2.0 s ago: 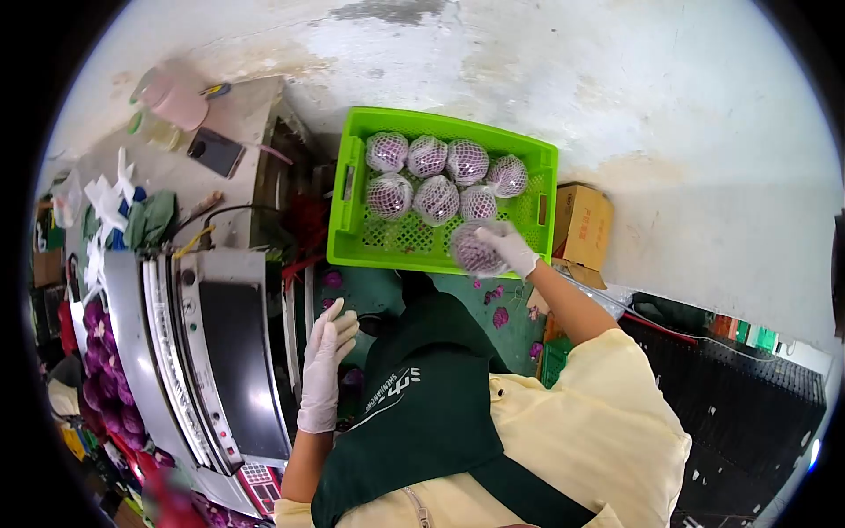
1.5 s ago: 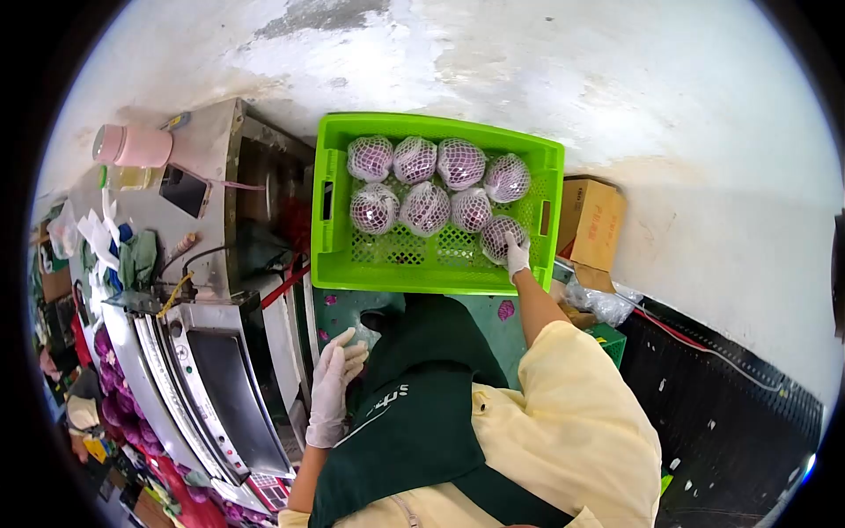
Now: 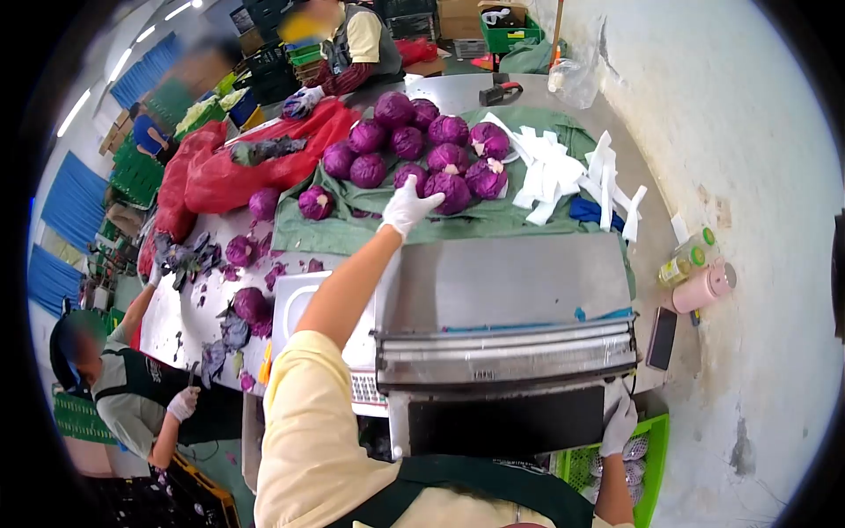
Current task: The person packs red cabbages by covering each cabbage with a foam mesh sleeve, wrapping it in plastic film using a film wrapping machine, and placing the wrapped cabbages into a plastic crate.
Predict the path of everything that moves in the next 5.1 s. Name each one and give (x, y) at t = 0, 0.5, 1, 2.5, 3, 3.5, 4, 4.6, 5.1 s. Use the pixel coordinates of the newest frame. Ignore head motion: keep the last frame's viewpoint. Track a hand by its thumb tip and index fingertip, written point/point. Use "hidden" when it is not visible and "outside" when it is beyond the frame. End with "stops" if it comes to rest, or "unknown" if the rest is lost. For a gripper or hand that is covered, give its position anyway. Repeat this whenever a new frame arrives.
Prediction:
red cabbage: (449, 193) (445, 191) (315, 296) (323, 312) (323, 312) (326, 315) (337, 458) (531, 367) (519, 291)
white foam mesh sleeve: hidden hidden hidden (536, 448) (426, 392) (327, 295) (355, 425) (534, 362) (519, 295)
left hand: (442, 199)/(408, 175) (446, 178)/(430, 177) (314, 283)/(304, 268) (455, 408)/(454, 401) (365, 406)/(374, 406) (303, 315)/(311, 317) (284, 391)/(314, 386) (411, 371)/(403, 326) (498, 264)/(493, 259)
right hand: (627, 397)/(617, 406) (626, 398)/(617, 403) (671, 346)/(671, 339) (462, 419)/(443, 385) (389, 336)/(384, 305) (324, 279)/(342, 289) (338, 384)/(335, 389) (568, 326)/(522, 331) (531, 249)/(532, 241)

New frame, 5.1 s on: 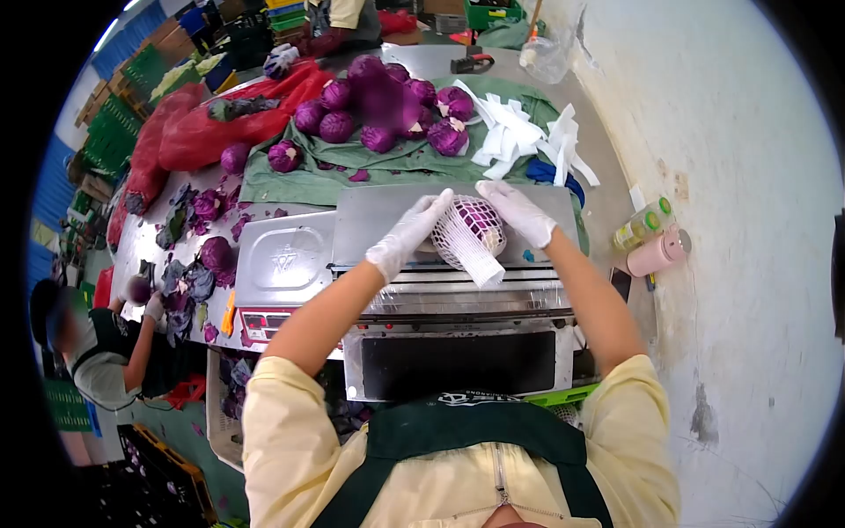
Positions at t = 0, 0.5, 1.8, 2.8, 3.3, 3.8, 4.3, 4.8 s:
red cabbage: (470, 231) (466, 230) (483, 368) (500, 418) (432, 492) (515, 483) (535, 480) (542, 475)
white foam mesh sleeve: (470, 236) (468, 237) (483, 368) (500, 418) (431, 492) (515, 483) (535, 480) (542, 475)
sheet of clear plastic film: hidden (480, 294) (467, 359) (501, 419) (441, 488) (519, 486) (536, 481) (542, 475)
left hand: (448, 199)/(445, 199) (394, 295)/(412, 284) (451, 365)/(465, 369) (481, 415)/(492, 415) (427, 432)/(446, 430) (534, 455)/(526, 468) (541, 463)/(531, 462) (585, 438)/(599, 425)
right hand: (481, 189)/(484, 186) (552, 292)/(546, 284) (515, 378)/(498, 379) (498, 401)/(488, 401) (452, 457)/(438, 446) (522, 490)/(542, 467) (546, 476)/(544, 479) (551, 523)/(564, 524)

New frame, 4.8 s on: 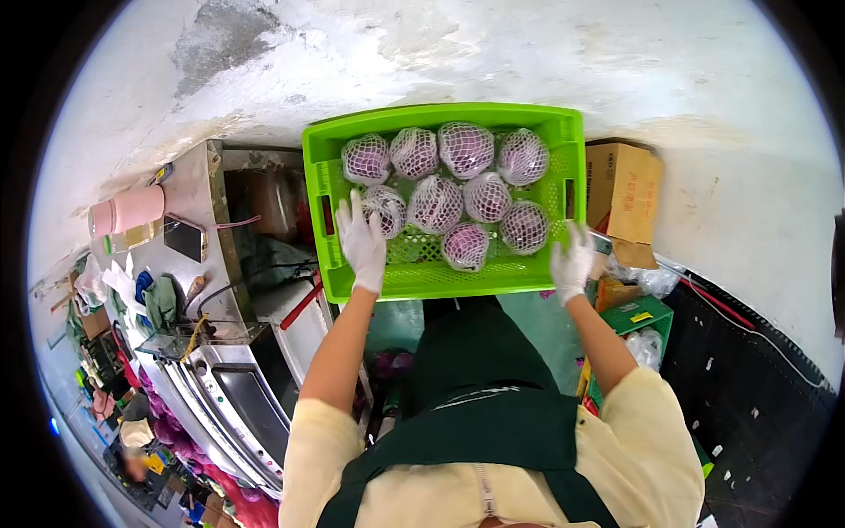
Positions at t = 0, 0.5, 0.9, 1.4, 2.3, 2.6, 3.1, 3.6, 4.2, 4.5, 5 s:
red cabbage: (302, 510) (302, 510) (302, 510) (302, 510) (302, 510) (296, 513) (285, 519) (268, 507) (269, 499) stops
white foam mesh sleeve: hidden hidden hidden hidden hidden hidden hidden hidden hidden (142, 410) (229, 504)
left hand: (376, 216)/(355, 193) (414, 188)/(399, 154) (436, 197)/(422, 158) (431, 224)/(413, 182) (256, 508)/(249, 511) (274, 511)/(275, 527) (281, 524)/(286, 526) (267, 506)/(260, 520) (270, 496)/(264, 513) (273, 514)/(275, 527) (240, 519)/(236, 516)
right hand: (557, 243)/(567, 222) (563, 248)/(591, 230) (512, 213)/(524, 176) (512, 209)/(518, 176) (236, 328)/(238, 315) (238, 321)/(241, 308) (241, 310)/(247, 294) (164, 367)/(152, 353) (156, 362)/(157, 367) (146, 406)/(146, 404) (233, 507)/(234, 499)

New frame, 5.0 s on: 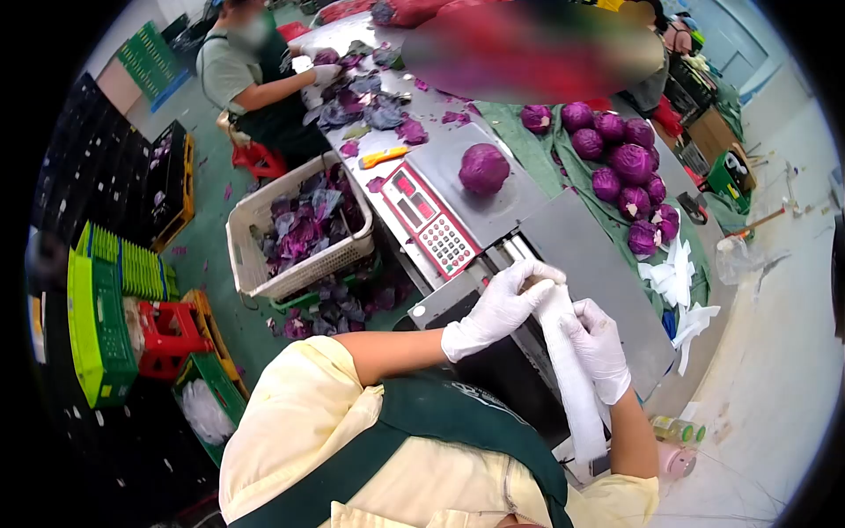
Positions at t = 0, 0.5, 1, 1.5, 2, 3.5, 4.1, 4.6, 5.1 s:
red cabbage: (483, 170) (483, 170) (483, 170) (483, 170) (476, 170) (646, 314) (681, 330) (681, 330) (654, 327)
white foam mesh sleeve: (570, 367) (499, 313) (437, 160) (417, 98) (453, 126) (657, 327) (692, 334) (692, 334) (662, 329)
sheet of clear plastic film: hidden hidden hidden hidden hidden hidden (583, 347) (609, 366) (630, 336)
left hand: (556, 293)/(563, 273) (514, 255)/(517, 246) (456, 197)/(460, 205) (450, 138)/(458, 140) (460, 156)/(464, 160) (639, 284)/(638, 287) (541, 264)/(574, 262) (574, 300)/(569, 307) (635, 325)/(648, 303)
right hand: (566, 314)/(562, 317) (521, 259)/(522, 239) (495, 203)/(502, 192) (478, 159)/(480, 170) (507, 163)/(496, 171) (649, 301)/(647, 298) (634, 395)/(648, 369) (642, 413)/(640, 415) (635, 354)/(654, 326)

